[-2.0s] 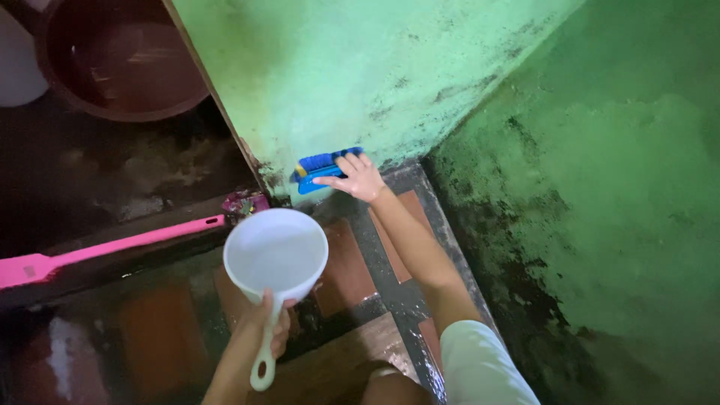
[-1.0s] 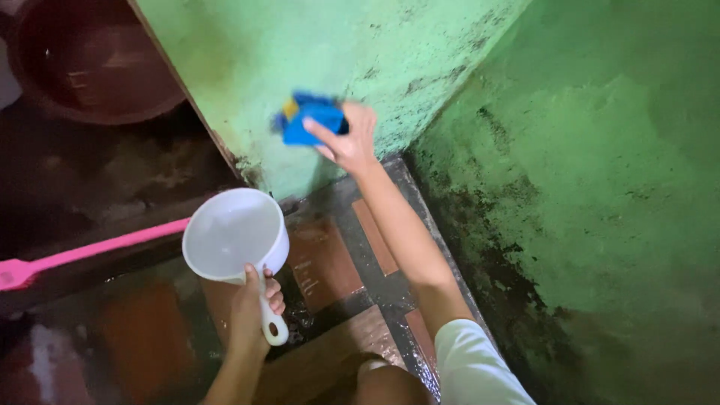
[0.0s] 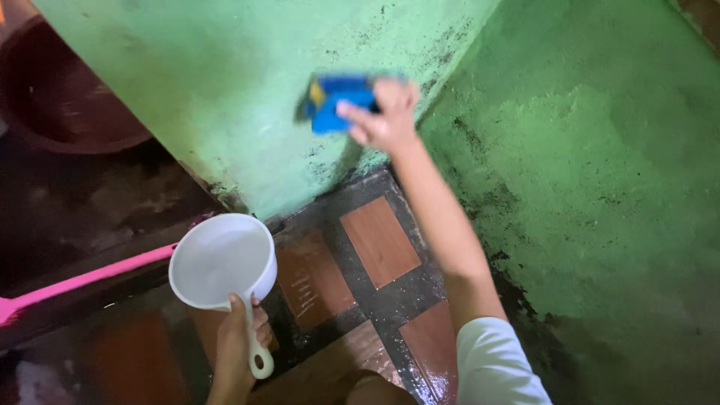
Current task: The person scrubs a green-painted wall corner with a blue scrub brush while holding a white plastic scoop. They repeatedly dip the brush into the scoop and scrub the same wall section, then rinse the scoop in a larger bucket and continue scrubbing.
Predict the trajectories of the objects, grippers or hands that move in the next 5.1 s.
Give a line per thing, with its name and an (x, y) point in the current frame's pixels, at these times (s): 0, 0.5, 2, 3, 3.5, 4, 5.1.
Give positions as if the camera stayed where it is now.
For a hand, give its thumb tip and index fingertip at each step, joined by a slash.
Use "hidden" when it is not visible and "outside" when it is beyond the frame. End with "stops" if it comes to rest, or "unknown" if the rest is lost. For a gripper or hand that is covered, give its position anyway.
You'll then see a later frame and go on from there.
blue scrub brush: (347, 104) (340, 142) (262, 82) (422, 73) (380, 99) (344, 173) (322, 172)
white plastic scoop: (224, 267) (233, 264) (241, 267) hidden hidden (225, 275) (207, 282)
right hand: (340, 114)/(336, 103) (336, 158)/(338, 141) (241, 112)/(279, 75) (421, 72)/(455, 72) (373, 98)/(408, 93) (348, 171)/(365, 173) (325, 165)/(351, 168)

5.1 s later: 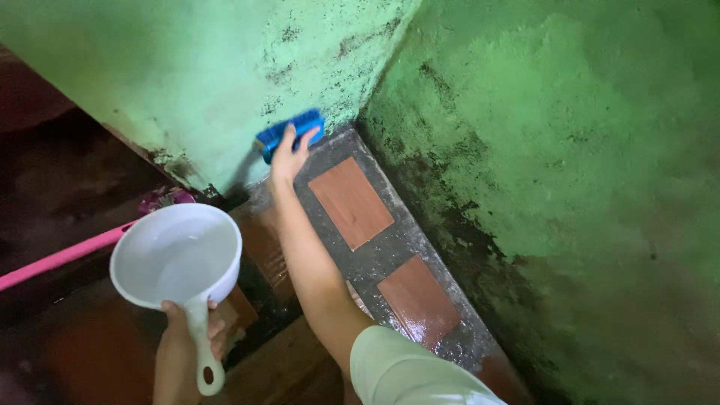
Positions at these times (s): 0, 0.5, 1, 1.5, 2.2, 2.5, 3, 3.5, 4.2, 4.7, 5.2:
blue scrub brush: (290, 134) (259, 100) (277, 142) (253, 107) (275, 160) (159, 72) (218, 187) (227, 180) (227, 188) (222, 182) (223, 177)
white plastic scoop: (177, 263) (170, 273) (178, 266) (171, 275) (181, 275) (203, 272) (201, 284) (204, 277) (199, 275) (194, 275) (181, 283)
left hand: (162, 298)/(216, 305) (155, 313)/(209, 316) (164, 302)/(215, 312) (159, 314)/(215, 320) (171, 309)/(217, 317) (192, 304)/(239, 313) (191, 316)/(237, 327) (195, 307)/(243, 319) (189, 307)/(237, 316) (181, 305)/(233, 315) (170, 313)/(223, 320)
right hand: (293, 125)/(321, 127) (244, 108)/(297, 90) (278, 138)/(308, 136) (227, 120)/(287, 97) (261, 181)/(277, 156) (162, 125)/(149, 71) (229, 176)/(190, 198) (236, 172)/(203, 192) (236, 192)/(204, 203) (232, 182)/(194, 195) (232, 170)/(197, 193)

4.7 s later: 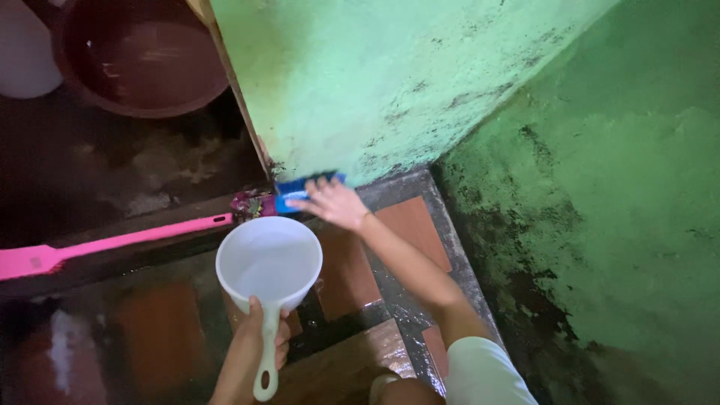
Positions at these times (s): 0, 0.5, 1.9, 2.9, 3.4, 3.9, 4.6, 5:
blue scrub brush: (307, 191) (308, 189) (298, 159) (366, 281) (377, 270) (303, 155) (303, 183) (295, 149)
white plastic scoop: (269, 269) (258, 273) (262, 267) (274, 237) (279, 267) (273, 280) stops
left hand: (253, 293)/(293, 315) (243, 298)/(284, 318) (247, 295)/(285, 315) (261, 277)/(290, 290) (273, 284)/(296, 294) (272, 296)/(297, 307) (266, 307)/(290, 326) (267, 300)/(295, 315)
right hand: (314, 193)/(284, 197) (319, 182)/(288, 196) (295, 157)/(285, 163) (373, 291)/(355, 275) (377, 281)/(366, 260) (301, 156)/(302, 138) (302, 174)/(288, 188) (292, 160)/(304, 161)

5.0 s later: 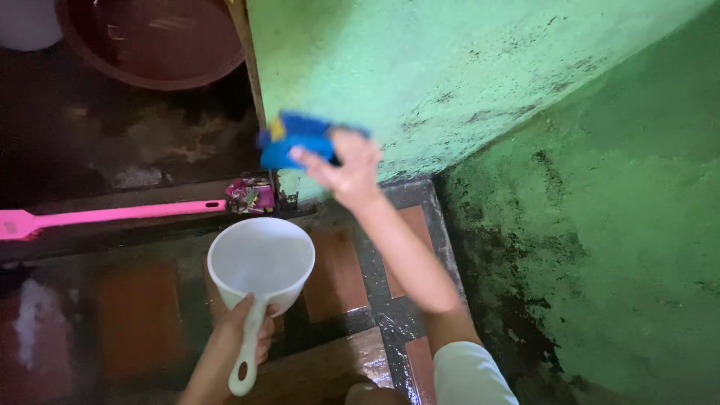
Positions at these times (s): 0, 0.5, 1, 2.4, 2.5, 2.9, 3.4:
blue scrub brush: (309, 142) (358, 233) (378, 273) (378, 273) (378, 273) (378, 273) (390, 251)
white plastic scoop: (261, 267) (266, 272) (299, 261) (316, 260) (312, 255) (310, 260) (298, 267)
left hand: (252, 293)/(279, 311) (258, 302)/(283, 316) (325, 300)/(322, 308) (328, 306)/(325, 308) (328, 303)/(326, 304) (326, 306)/(321, 309) (300, 299)/(308, 312)
right hand: (299, 151)/(310, 154) (354, 250)/(356, 221) (337, 255)/(324, 232) (403, 106)/(378, 82) (372, 170)/(364, 170) (372, 220)/(369, 211) (371, 251)/(373, 242)

